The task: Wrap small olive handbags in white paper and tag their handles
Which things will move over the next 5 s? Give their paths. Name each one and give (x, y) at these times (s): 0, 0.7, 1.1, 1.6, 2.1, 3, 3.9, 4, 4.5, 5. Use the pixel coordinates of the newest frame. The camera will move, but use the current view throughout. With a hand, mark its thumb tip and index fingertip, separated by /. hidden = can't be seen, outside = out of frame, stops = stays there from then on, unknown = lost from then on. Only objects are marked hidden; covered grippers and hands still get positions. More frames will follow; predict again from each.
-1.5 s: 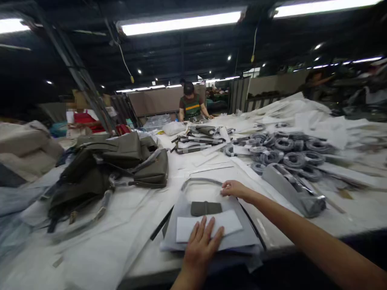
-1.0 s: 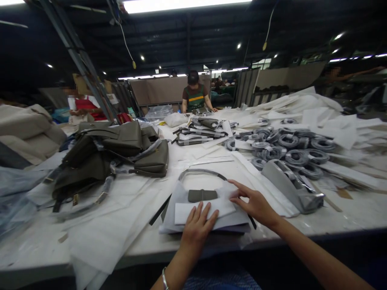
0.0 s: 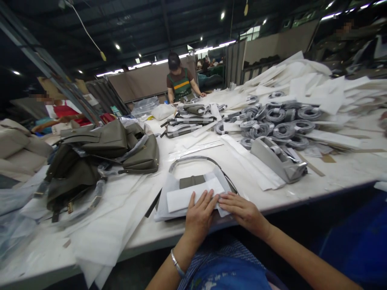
right hand: (230, 212)/(220, 207) (220, 181)/(213, 174) (220, 178)/(217, 178) (242, 209)/(234, 204) (238, 214)/(231, 212) (238, 221)/(235, 222) (207, 179)/(206, 179) (208, 180)/(208, 181) (209, 180)/(207, 178) (208, 183)/(206, 182)

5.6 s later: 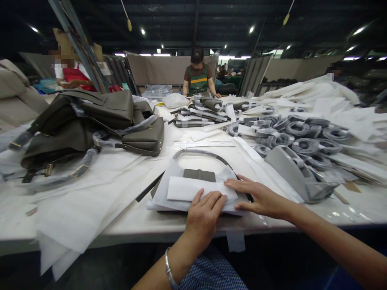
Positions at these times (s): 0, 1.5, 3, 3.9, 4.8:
piece of clear tape: (236, 241) (236, 241) (237, 240) (236, 229) (233, 209)
right hand: (236, 207)/(224, 185) (229, 176)/(221, 171) (248, 237)/(234, 229) (250, 227)/(236, 226) (244, 213)/(237, 212)

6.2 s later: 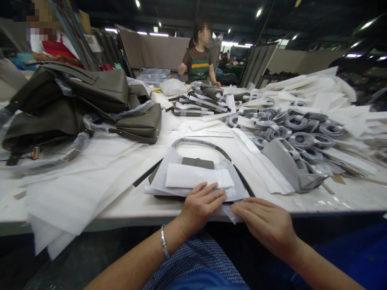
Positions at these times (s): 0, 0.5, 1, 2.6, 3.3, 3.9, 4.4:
piece of clear tape: (232, 213) (223, 186) (225, 181) (228, 182) (228, 182) (228, 182) hidden
right hand: (243, 212)/(233, 212) (225, 183)/(226, 184) (223, 179)/(224, 177) (347, 148)/(347, 159) (339, 204)/(335, 203) (277, 230)/(278, 226) (230, 195)/(237, 192)

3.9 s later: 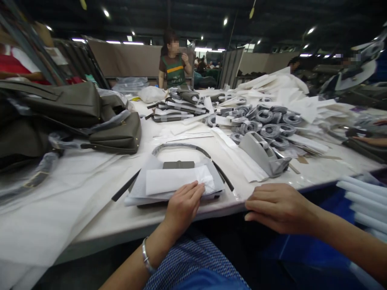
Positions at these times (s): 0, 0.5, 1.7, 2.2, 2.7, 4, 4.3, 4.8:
left hand: (198, 197)/(206, 187) (200, 196)/(205, 187) (199, 210)/(209, 193) (200, 208)/(209, 192) (202, 207)/(210, 191) (199, 203)/(210, 191) (194, 203)/(205, 191) (167, 184)/(176, 176)
right hand: (247, 213)/(248, 210) (208, 191)/(215, 187) (202, 187)/(205, 177) (196, 167)/(199, 163) (201, 180)/(191, 159) (201, 171)/(196, 162) (208, 186)/(202, 173) (214, 195)/(202, 186)

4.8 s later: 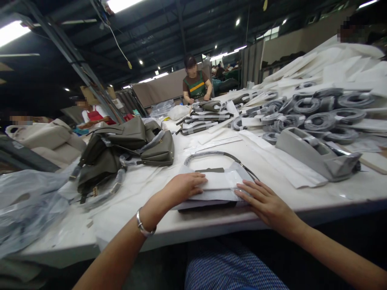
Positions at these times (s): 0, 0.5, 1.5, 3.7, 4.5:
small olive handbag in white wrap: (212, 187) (212, 182) (218, 185) (212, 179) (208, 173)
folded white paper pad: (213, 182) (214, 180) (220, 180) (213, 177) (209, 171)
left hand: (201, 190)/(209, 183) (205, 205)/(207, 188) (208, 206)/(213, 190) (200, 203)/(207, 189) (198, 201)/(199, 185)
right hand: (251, 202)/(236, 192) (259, 191)/(240, 184) (218, 208)/(213, 199) unknown

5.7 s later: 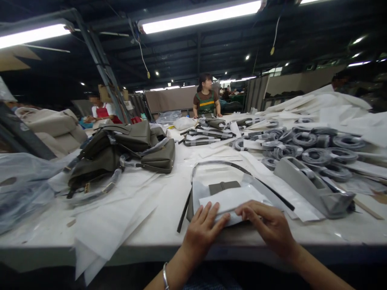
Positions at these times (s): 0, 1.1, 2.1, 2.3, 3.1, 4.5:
left hand: (216, 222)/(228, 214) (219, 223)/(228, 215) (216, 224)/(221, 212) (215, 224)/(218, 212) (219, 229)/(215, 209) (216, 229)/(216, 210)
right hand: (242, 209)/(240, 218) (196, 168)/(197, 169) (217, 206)/(209, 206) (220, 208)/(212, 209) (216, 188)/(214, 187) (223, 270)/(213, 252)

